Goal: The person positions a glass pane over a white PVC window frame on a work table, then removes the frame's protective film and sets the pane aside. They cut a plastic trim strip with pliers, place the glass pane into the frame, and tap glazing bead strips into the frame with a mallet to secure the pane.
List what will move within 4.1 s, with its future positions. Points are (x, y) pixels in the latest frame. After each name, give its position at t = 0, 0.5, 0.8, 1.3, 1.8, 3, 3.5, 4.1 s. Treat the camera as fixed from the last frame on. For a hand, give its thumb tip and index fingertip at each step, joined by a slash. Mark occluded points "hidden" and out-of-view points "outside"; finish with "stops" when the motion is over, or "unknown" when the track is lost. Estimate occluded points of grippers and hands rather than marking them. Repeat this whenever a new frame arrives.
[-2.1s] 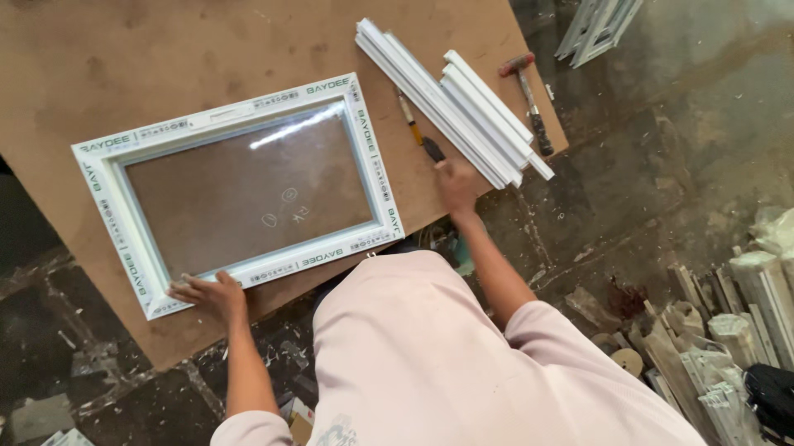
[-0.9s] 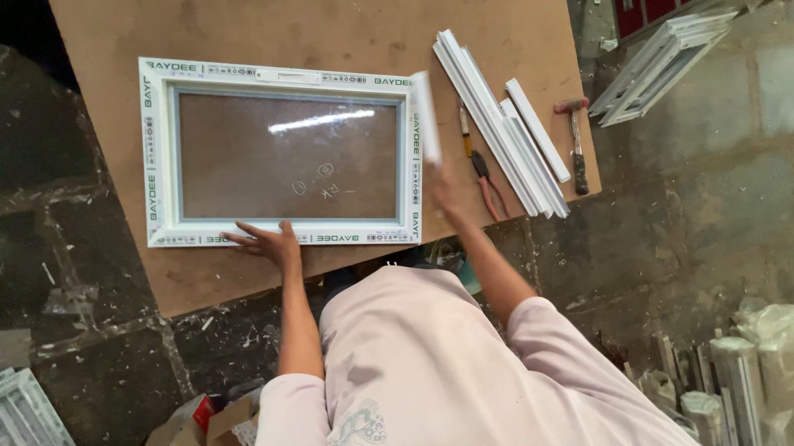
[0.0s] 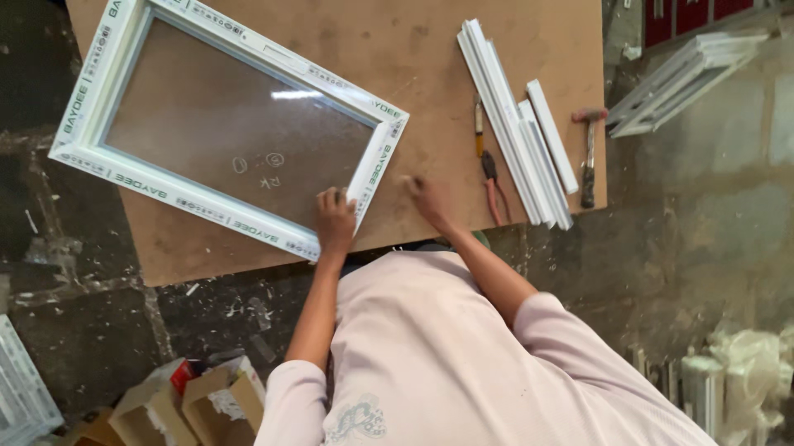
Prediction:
white PVC window frame with glass pane: (236, 121) (224, 133) (226, 135) (245, 127) (256, 153) (274, 156) stops
short white glazing bead: (361, 177) (363, 165) (364, 166) (370, 176) (344, 203) (327, 211) (326, 211) (315, 216)
red-headed mallet: (589, 152) (589, 152) (589, 152) (589, 152) (594, 139) (421, 135) (406, 125) (384, 100)
red-handled pliers: (494, 186) (493, 179) (494, 180) (482, 173) stops
left hand: (356, 197)/(343, 181) (349, 194)/(346, 176) (352, 193)/(347, 175) (382, 192)/(355, 180) (375, 203)/(348, 184) (355, 195)/(346, 191) (379, 187)/(347, 178) (371, 189)/(350, 180)
right hand: (405, 179)/(411, 180) (480, 197)/(498, 173) (482, 201)/(496, 178) (566, 154)/(575, 158) (579, 139)/(578, 144) (451, 161)/(438, 135) (435, 138)/(419, 118) (426, 128)/(409, 113)

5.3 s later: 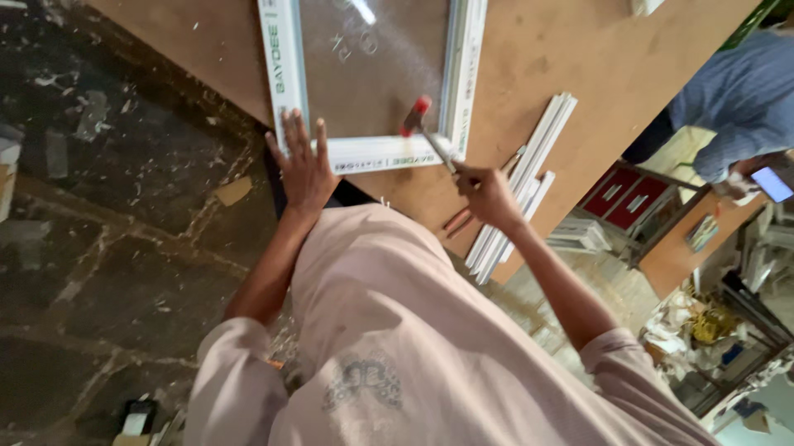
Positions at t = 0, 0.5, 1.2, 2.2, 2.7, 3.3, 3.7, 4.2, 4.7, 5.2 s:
white PVC window frame with glass pane: (375, 37) (376, 40) (370, 28) outside outside outside outside (370, 11) (373, 5) outside
red-headed mallet: (440, 151) (393, 145) (446, 151) (510, 137) stops
long white glazing bead: hidden hidden hidden hidden hidden (516, 190) (536, 172) (455, 108) (457, 101) (416, 67)
left hand: (351, 154)/(319, 116) (331, 153)/(270, 118) (322, 143)/(266, 97) outside outside (435, 110)/(454, 83) (425, 127)/(449, 102) (366, 142)/(375, 99) (220, 53)/outside (335, 82)/(348, 32)
right hand: (457, 180)/(452, 167) (419, 189)/(415, 169) (451, 184)/(452, 166) (376, 130)/(383, 142) (357, 148)/(357, 141) (492, 221)/(505, 224) (510, 202)/(516, 207) (437, 177)/(446, 164) (430, 156)/(430, 150) (346, 34)/(334, 56)

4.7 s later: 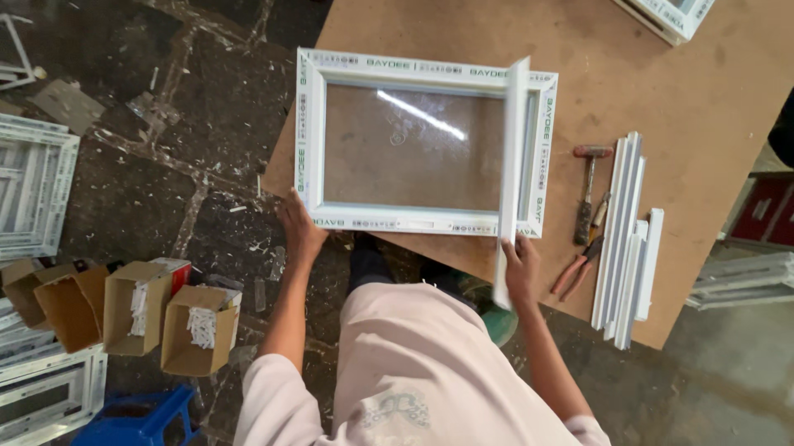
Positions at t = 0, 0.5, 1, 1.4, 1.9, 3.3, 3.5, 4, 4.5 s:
long white glazing bead: (511, 183) (466, 172) (435, 200) (430, 192) (429, 197) (433, 210) (433, 209) (429, 210) (427, 212)
left hand: (341, 207)/(289, 171) (412, 201)/(412, 168) (382, 191)/(396, 175) (375, 192)/(381, 175) (398, 201)/(401, 185) (422, 204)/(419, 194) (411, 203)/(403, 191) (404, 206)/(393, 193) (397, 220)/(381, 194)
right hand: (502, 232)/(502, 227) (412, 169)/(409, 184) (489, 183)/(492, 169) (494, 191)/(491, 180) (483, 197)/(486, 185) (571, 218)/(596, 206) (572, 216)/(599, 201) (571, 216)/(595, 212) (571, 240)/(527, 229)

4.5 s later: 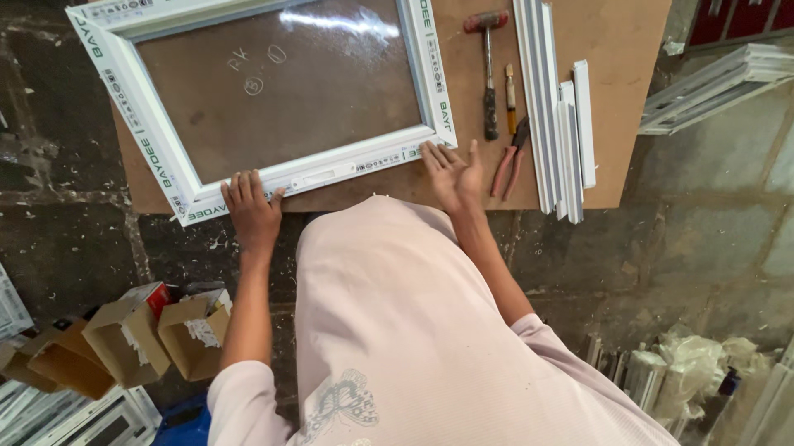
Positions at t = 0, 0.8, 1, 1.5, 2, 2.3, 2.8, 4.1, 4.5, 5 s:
long white glazing bead: (318, 160) (317, 158) (316, 158) (315, 157) (315, 156) (314, 155) (313, 156) (304, 137) stops
left hand: (288, 183)/(254, 162) (274, 181)/(245, 160) (271, 180)/(242, 159) (257, 170)/(244, 159) (252, 169)/(242, 160) (254, 170)/(243, 159) (252, 168)/(245, 155) (241, 137)/(242, 149) stops
right hand: (481, 131)/(437, 134) (477, 124)/(435, 125) (459, 114)/(432, 113) (396, 131)/(391, 117) (393, 129)/(387, 116) (392, 129)/(387, 116) (403, 115)/(417, 81) (462, 131)/(462, 119) (438, 163)/(433, 154) (389, 184)/(389, 145)

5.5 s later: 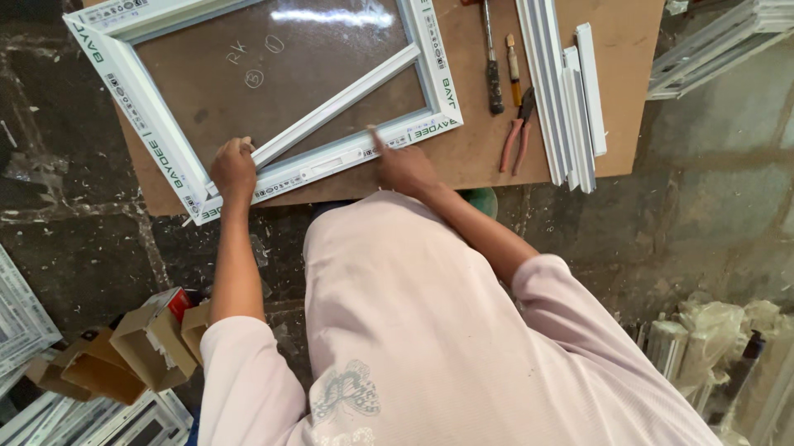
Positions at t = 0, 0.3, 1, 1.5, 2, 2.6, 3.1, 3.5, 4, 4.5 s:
white PVC window frame with glass pane: (275, 82) (275, 82) (275, 82) (275, 82) (275, 82) (275, 82) (275, 79) (279, 81) (291, 96) (285, 89)
long white glazing bead: (308, 124) (306, 127) (308, 120) (308, 132) (305, 122) (316, 140) (318, 151) (331, 154) (337, 166) (330, 163)
left hand: (249, 125)/(251, 141) (248, 123)/(251, 140) (273, 140)/(256, 134) (265, 152)/(246, 141) (261, 145)/(248, 135) (257, 158)/(256, 141) (258, 169)/(267, 153) (269, 181)/(272, 170) (301, 191)/(268, 162) (312, 188)/(273, 175)
right hand: (384, 167)/(372, 116) (430, 163)/(432, 113) (385, 145)/(374, 114) (370, 95)/(357, 78) (366, 78)/(356, 59) (398, 82)/(391, 58) (448, 98)/(453, 68) (406, 122)/(414, 89) (415, 134)/(411, 104) (406, 147)/(409, 105)

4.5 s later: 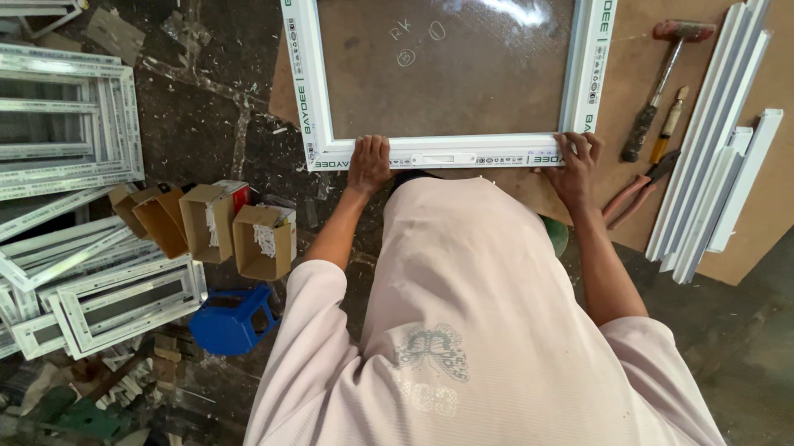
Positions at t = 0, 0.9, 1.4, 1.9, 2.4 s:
white PVC window frame with glass pane: (444, 56) (438, 48) (443, 13) outside outside
long white glazing bead: (447, 142) (445, 141) (448, 86) (770, 21) outside
left hand: (418, 158)/(391, 130) (418, 156)/(408, 115) (403, 113)/(354, 64) (358, 33)/(283, 35) (624, 36)/outside
right hand: (525, 159)/(552, 121) (533, 137)/(540, 118) (525, 87)/(526, 59) (732, 132)/(747, 136) (761, 171)/outside

